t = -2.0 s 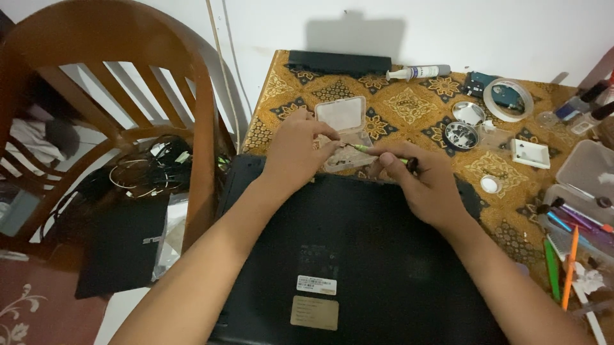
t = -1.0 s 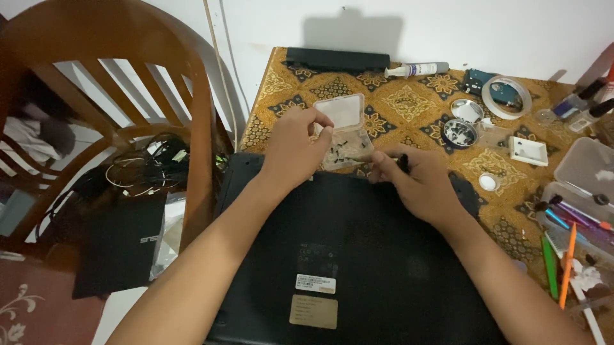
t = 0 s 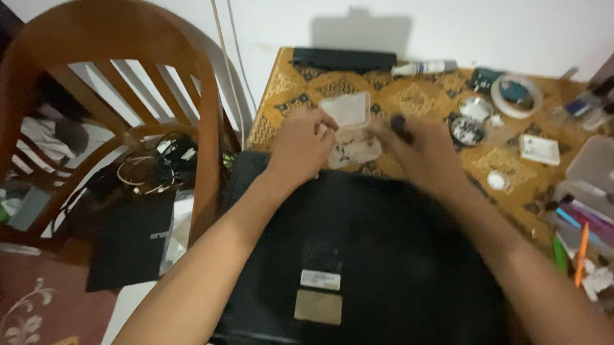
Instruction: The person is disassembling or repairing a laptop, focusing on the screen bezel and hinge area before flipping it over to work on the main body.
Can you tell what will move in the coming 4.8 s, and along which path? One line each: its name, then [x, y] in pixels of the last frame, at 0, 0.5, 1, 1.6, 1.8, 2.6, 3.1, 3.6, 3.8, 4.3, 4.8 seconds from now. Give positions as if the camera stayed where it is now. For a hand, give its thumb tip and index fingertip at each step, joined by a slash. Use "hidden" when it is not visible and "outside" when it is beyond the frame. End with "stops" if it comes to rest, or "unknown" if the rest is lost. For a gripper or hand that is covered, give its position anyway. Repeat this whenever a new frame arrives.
green precision screwdriver: [384, 134] [365, 130] [362, 131] [371, 125] [374, 123] outside outside outside outside outside outside
left hand: [325, 132]/[333, 129] [326, 129]/[331, 127] [327, 128]/[332, 127] [343, 155]/[349, 138] [347, 154]/[351, 141] [340, 136]/[336, 133] [337, 139]/[335, 138] [337, 139]/[336, 136] [342, 141]/[340, 140] [398, 202]/[390, 189] [370, 190]/[355, 177]
right hand: [380, 127]/[382, 139] [353, 116]/[362, 134] [354, 116]/[356, 130] [370, 106]/[366, 120] [374, 105]/[369, 119] outside outside outside outside [436, 194]/[435, 169] [452, 223]/[467, 182]

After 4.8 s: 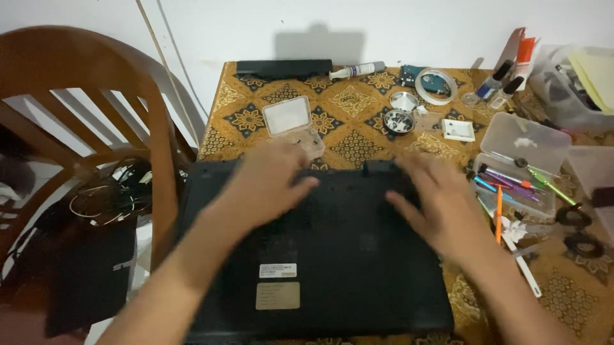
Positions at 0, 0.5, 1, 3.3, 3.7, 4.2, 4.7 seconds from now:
black Acer laptop with stickers: [312, 245] [312, 245] [312, 245] [214, 335] [178, 258] [140, 249] [307, 253]
small clear hinged screw box: [293, 128] [293, 128] [311, 92] [308, 80] stops
left hand: [314, 180]/[302, 171] [270, 134]/[242, 109] [297, 80]/[298, 73] [73, 254]/[89, 226] [40, 139]/[61, 121] outside outside/[25, 169]
right hand: [388, 200]/[393, 162] [315, 341]/[309, 249] [313, 267]/[311, 245] unknown

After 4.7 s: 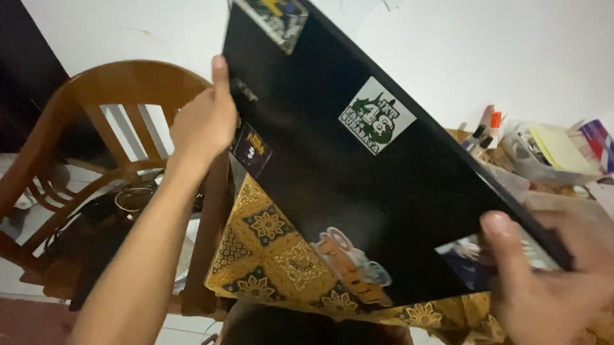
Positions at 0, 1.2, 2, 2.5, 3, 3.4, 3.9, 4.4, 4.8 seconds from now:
black Acer laptop with stickers: [365, 168] [368, 180] [358, 171] [332, 218] [333, 216] [329, 221] stops
left hand: [221, 63]/[225, 124] [280, 95]/[288, 104] [274, 214]/[274, 192] [220, 215]/[229, 209] [263, 165]/[254, 175] [264, 166]/[255, 188] [266, 169]/[241, 194] [309, 217]/[295, 189] [321, 284]/[326, 241]
right hand: [496, 210]/[507, 235] [447, 265]/[444, 256] [406, 261]/[412, 231] [483, 193]/[456, 191] [410, 213]/[416, 220] [410, 229]/[425, 222] [400, 262]/[427, 242] [450, 239]/[454, 223] [450, 244]/[453, 237]

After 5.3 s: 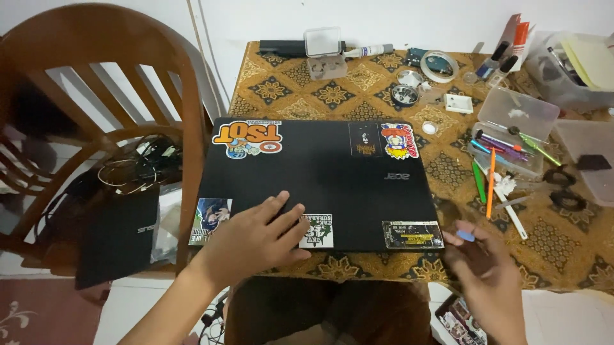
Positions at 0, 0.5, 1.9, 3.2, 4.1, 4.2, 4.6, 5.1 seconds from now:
black Acer laptop with stickers: [317, 182] [320, 179] [315, 128] [311, 134] stops
blue plastic pry pick: [465, 235] [465, 239] [457, 232] [418, 122] [415, 128] [415, 131] [418, 139] hidden
left hand: [308, 254]/[306, 225] [319, 263]/[328, 246] outside [356, 135]/[339, 119] [361, 139]/[341, 121] [360, 139]/[340, 122] [356, 138]/[338, 120] [360, 153]/[346, 124]
right hand: [448, 253]/[457, 222] [439, 248]/[454, 231] [430, 251]/[444, 227] [417, 124]/[418, 117] [418, 124]/[418, 119] [416, 126]/[417, 121] [419, 141]/[421, 132] [429, 178]/[427, 172]

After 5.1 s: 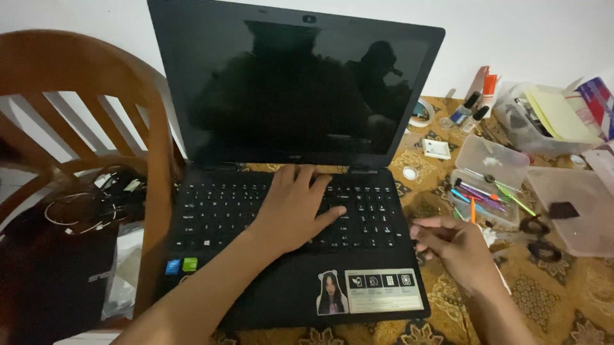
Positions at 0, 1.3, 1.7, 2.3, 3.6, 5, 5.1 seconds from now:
blue plastic pry pick: hidden hidden hidden hidden hidden [390, 329] [376, 329]
left hand: [343, 209]/[327, 177] [422, 327]/[429, 279] [418, 337]/[438, 282] [428, 334]/[443, 277] [384, 315]/[384, 312] [318, 330]/[308, 335] [318, 330]/[315, 334]
right hand: [413, 234]/[410, 226] [431, 298]/[424, 294] [434, 304]/[423, 295] [439, 303]/[435, 294] [439, 306]/[430, 292] outside/[395, 326] outside/[383, 327]

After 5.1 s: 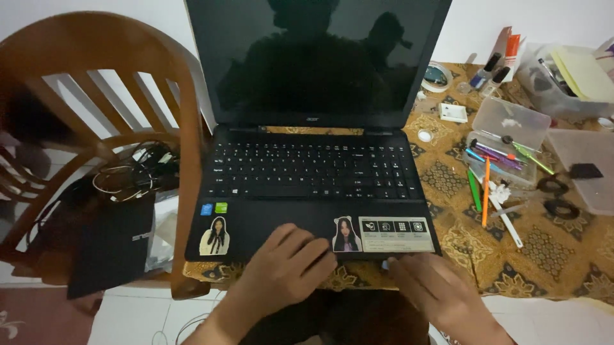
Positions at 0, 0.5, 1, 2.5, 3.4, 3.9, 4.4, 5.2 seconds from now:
blue plastic pry pick: [386, 264] hidden hidden hidden [216, 287] [270, 270] [236, 269] [183, 255]
left hand: [332, 257]/[330, 259] [373, 270]/[373, 269] [384, 270]/[377, 274] [272, 274]/[265, 276] [227, 295]/[224, 279] [272, 270]/[237, 285] [234, 270]/[202, 272] [174, 261]/[183, 244]
right hand: [398, 283]/[392, 261] [378, 293]/[378, 270] [386, 278]/[388, 271] [410, 264]/[407, 248] [412, 265]/[412, 247] [414, 262]/[418, 248] [415, 253]/[418, 246] [416, 262]/[419, 244]

